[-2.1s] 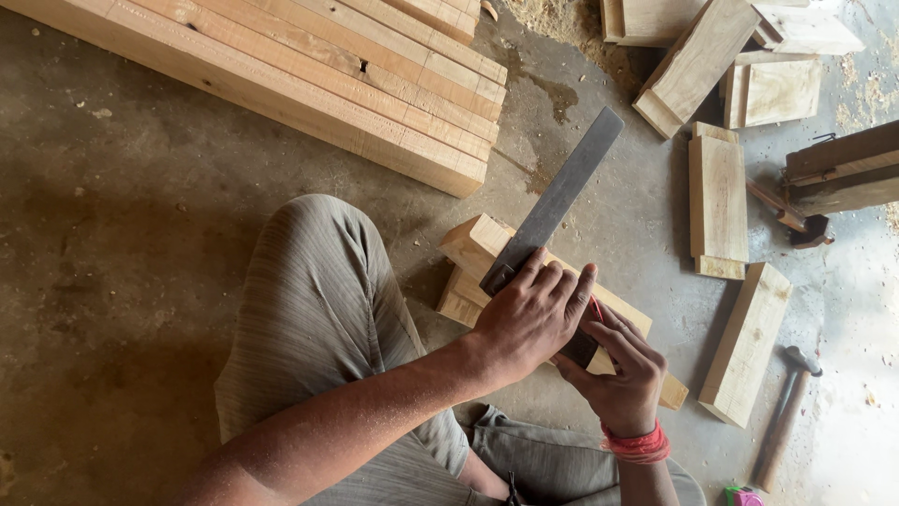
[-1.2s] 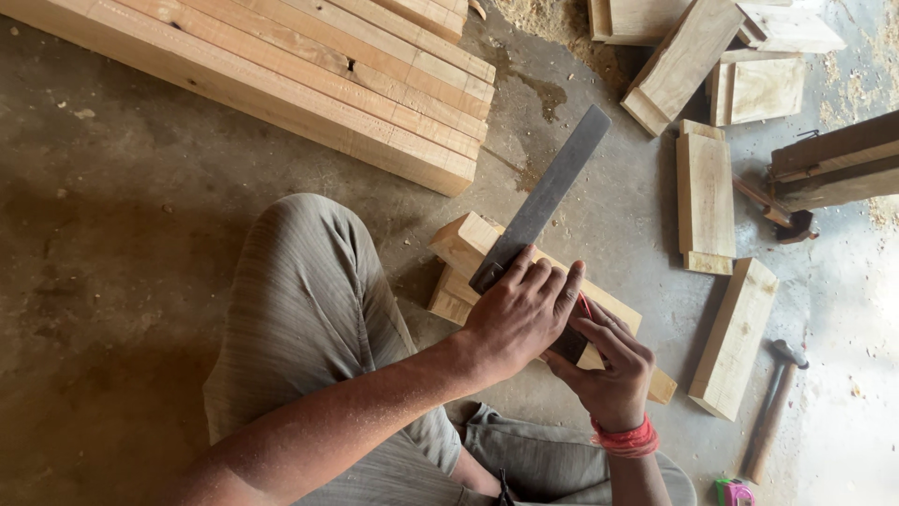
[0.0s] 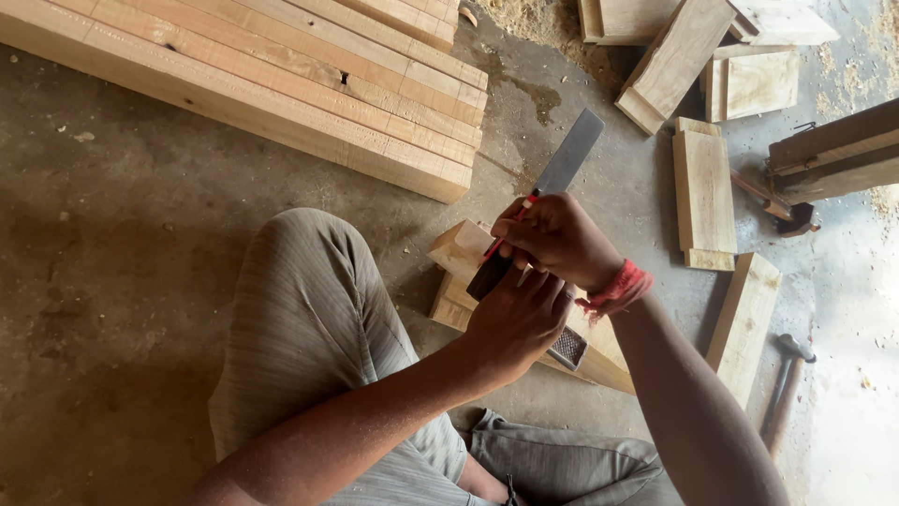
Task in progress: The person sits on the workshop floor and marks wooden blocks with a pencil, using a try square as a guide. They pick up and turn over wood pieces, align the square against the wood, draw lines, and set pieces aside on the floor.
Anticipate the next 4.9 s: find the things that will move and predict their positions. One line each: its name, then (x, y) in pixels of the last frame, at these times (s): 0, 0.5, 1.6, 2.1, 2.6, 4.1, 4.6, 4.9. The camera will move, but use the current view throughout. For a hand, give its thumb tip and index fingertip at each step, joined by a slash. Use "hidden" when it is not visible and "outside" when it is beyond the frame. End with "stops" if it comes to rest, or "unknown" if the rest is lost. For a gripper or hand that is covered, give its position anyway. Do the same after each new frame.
metal try square: (545, 190) (548, 181) (669, 494) outside (663, 370) (580, 326) stops
red pencil: (511, 224) (514, 222) outside outside (664, 468) (573, 392) stops
wide pale wooden block: (562, 315) (562, 316) (571, 329) (543, 314) (534, 316) stops
left hand: (548, 319)/(563, 277) (545, 319)/(570, 268) outside (523, 298)/(535, 285) (534, 344)/(540, 282) (518, 382)/(592, 331) stops
right hand: (503, 228)/(499, 236) (509, 219)/(508, 227) outside/(628, 505) outside (662, 445)/(646, 439) (559, 373)/(557, 372) stops

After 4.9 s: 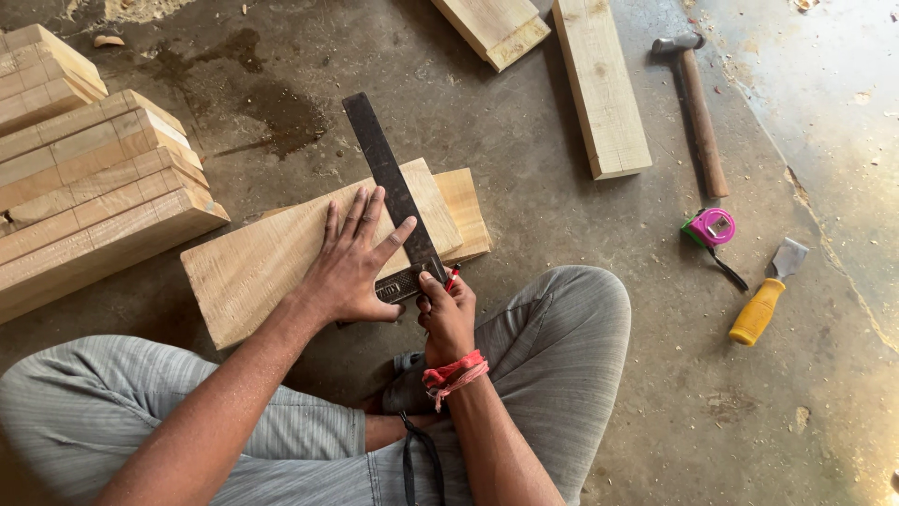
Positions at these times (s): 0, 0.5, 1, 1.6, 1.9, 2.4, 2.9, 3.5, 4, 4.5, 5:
metal try square: (406, 219) (406, 218) (403, 212) (405, 214) (405, 214) (308, 253) (341, 229) (327, 233) (324, 236) stops
red pencil: (452, 278) (453, 278) (490, 207) (491, 250) (491, 270) (387, 210) (441, 214) hidden hidden hidden hidden
wide pale wooden block: (322, 254) (321, 253) (318, 254) (315, 254) (318, 256) (323, 252) (384, 228) (373, 229) stops
left hand: (396, 309)/(411, 218) (395, 308)/(411, 219) (398, 310)/(411, 217) (396, 311)/(411, 220) (396, 308)/(409, 218) (320, 322)/(320, 320) (356, 271)/(370, 280) (351, 267)/(362, 277) (350, 268)/(364, 280) stops
right hand: (424, 274)/(426, 273) (424, 273)/(426, 272) (477, 210)/(458, 208) (436, 229)/(432, 223) (479, 267)/(473, 274) (397, 266)/(379, 173) (442, 281)/(426, 177) (393, 286)/(356, 201) (388, 282)/(353, 204) stops

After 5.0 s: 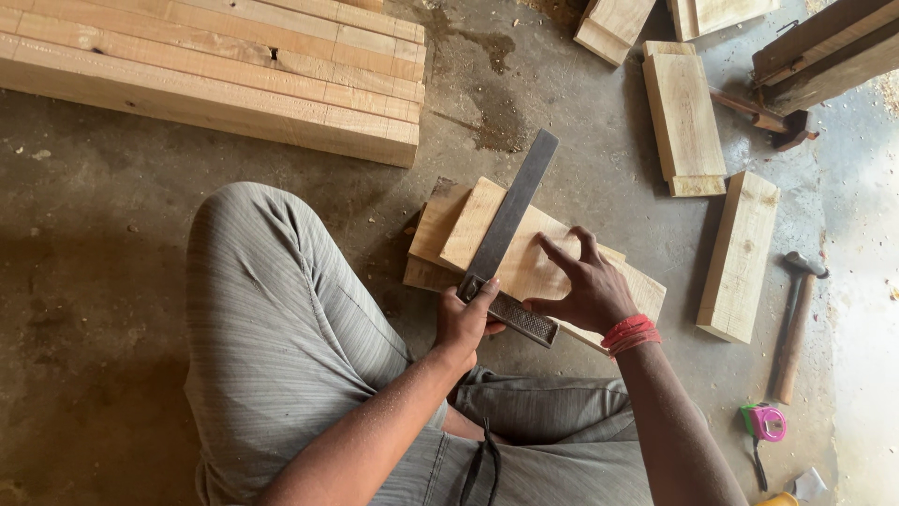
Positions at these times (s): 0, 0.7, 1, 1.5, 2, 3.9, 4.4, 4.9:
metal try square: (496, 242) (496, 244) (496, 240) (493, 252) (513, 203) hidden (717, 411) (711, 401)
red pencil: hidden hidden (522, 223) (481, 235) (460, 247) hidden hidden hidden
wide pale wooden block: (551, 264) (551, 267) (551, 267) (551, 267) (551, 267) (557, 278) (545, 261) (512, 271)
left hand: (496, 281)/(496, 292) (495, 281)/(494, 292) (494, 282)/(494, 294) (493, 282)/(495, 293) (492, 283)/(494, 292) (525, 362)/(573, 284) (516, 312)/(597, 257) (541, 310)/(570, 269)
right hand: (526, 313)/(540, 238) (556, 248)/(554, 235) (521, 210)/(507, 224) (476, 218)/(488, 234) (458, 238)/(462, 245) (599, 407)/(623, 393) (615, 428)/(651, 428) (646, 427)/(659, 406)

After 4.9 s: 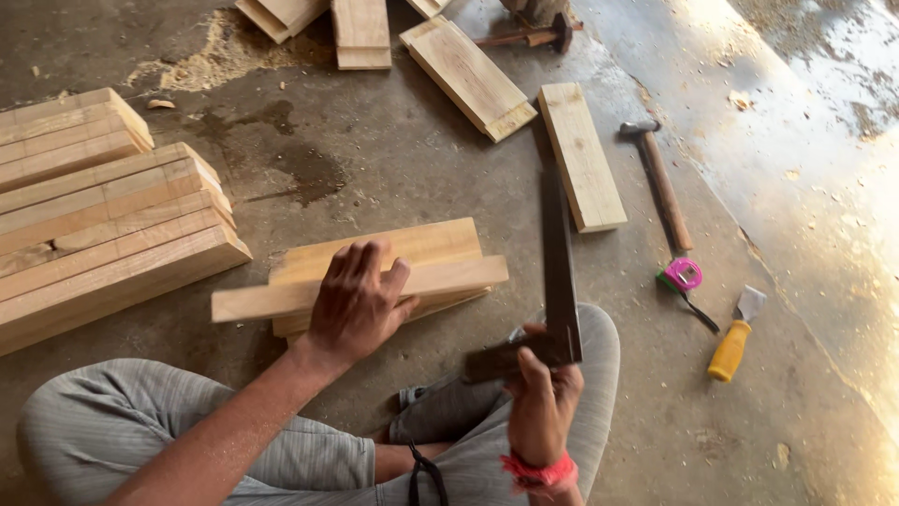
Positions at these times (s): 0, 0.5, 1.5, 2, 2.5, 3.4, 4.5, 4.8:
metal try square: (560, 295) (463, 248) (459, 230) (461, 229) (460, 230) (458, 231) (262, 243) (274, 242)
red pencil: hidden (479, 319) (487, 308) (488, 309) (502, 311) (530, 314) hidden hidden
wide pale wooden block: (360, 291) (362, 285) (366, 283) (366, 283) (365, 283) (359, 284) (345, 272) (337, 276)
left hand: (409, 306)/(403, 259) (433, 339)/(439, 243) (439, 322)/(468, 255) (441, 321)/(469, 254) (441, 322)/(470, 253) (432, 312)/(463, 254) (304, 293)/(320, 292) (325, 302)/(344, 321)
right hand: (524, 351)/(527, 326) (453, 295)/(450, 301) (463, 284)/(451, 291) (464, 283)/(453, 291) (508, 291)/(492, 291) (533, 298)/(525, 312) (351, 310)/(322, 253) (354, 319)/(335, 265)

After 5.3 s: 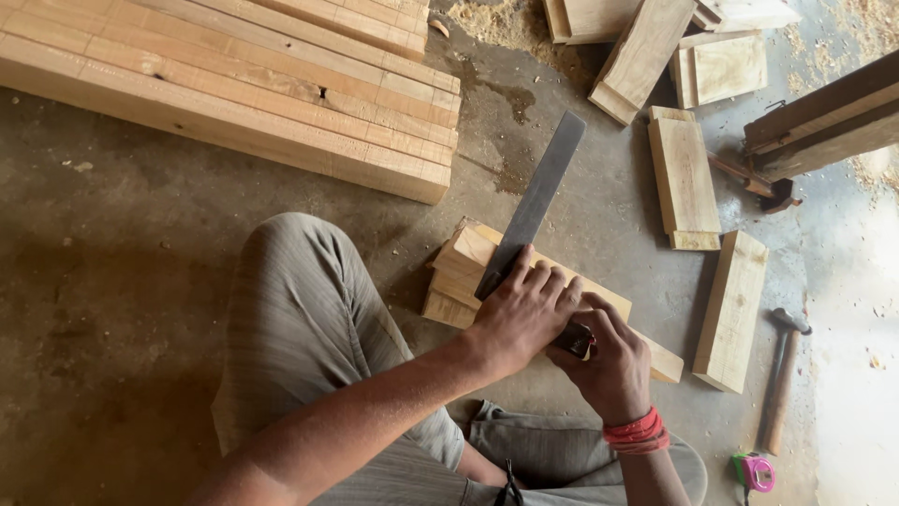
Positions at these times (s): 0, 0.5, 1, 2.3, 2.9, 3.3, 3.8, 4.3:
metal try square: (518, 235) (520, 233) (520, 233) (518, 234) (512, 242) (519, 235) (515, 240) outside
red pencil: hidden hidden hidden (574, 221) (501, 218) (564, 288) (650, 385) (746, 494)
left hand: (534, 327)/(578, 268) (545, 338)/(569, 268) (540, 336)/(567, 270) (541, 319)/(563, 278) (552, 314)/(561, 283) (536, 322)/(563, 275) (532, 323)/(564, 281) (550, 305)/(562, 290)
right hand: (550, 346)/(571, 313) (551, 350)/(573, 313) (549, 353)/(573, 314) (577, 205)/(554, 220) (505, 192)/(506, 210) (582, 167)/(582, 178) (553, 345)/(580, 284) (809, 477)/(817, 483)

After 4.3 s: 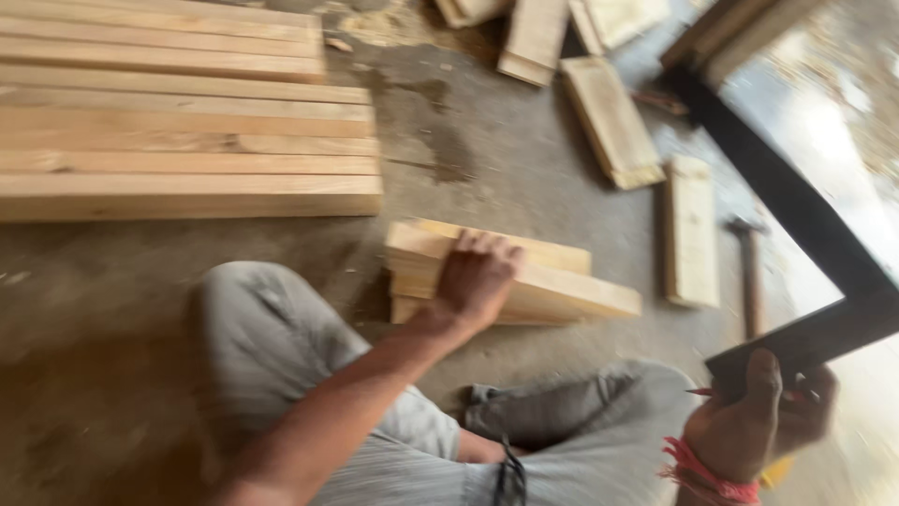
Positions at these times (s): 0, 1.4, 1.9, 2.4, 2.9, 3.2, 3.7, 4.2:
metal try square: (829, 246) (560, 283) (571, 285) (584, 205) (535, 293) (529, 306) (541, 288) (545, 280)
red pencil: (716, 392) (560, 356) (577, 357) (573, 349) (570, 342) (568, 337) (567, 340) (565, 354)
wide pale wooden block: (511, 278) (503, 278) (506, 279) (557, 276) (531, 272) (509, 257) (496, 243) (482, 245)
left hand: (502, 273)/(509, 256) (533, 367)/(567, 282) (526, 350)/(570, 285) (573, 197)/(536, 192) (547, 227)/(522, 227) (551, 259)/(522, 236) (550, 266)/(532, 239) (548, 266)/(538, 233)
right hand: (764, 359)/(774, 362) (557, 331)/(546, 332) (568, 329)/(559, 327) (743, 375)/(724, 361) (575, 309)/(584, 316) (550, 330)/(565, 347) (545, 339)/(559, 348) (538, 351)/(545, 354)

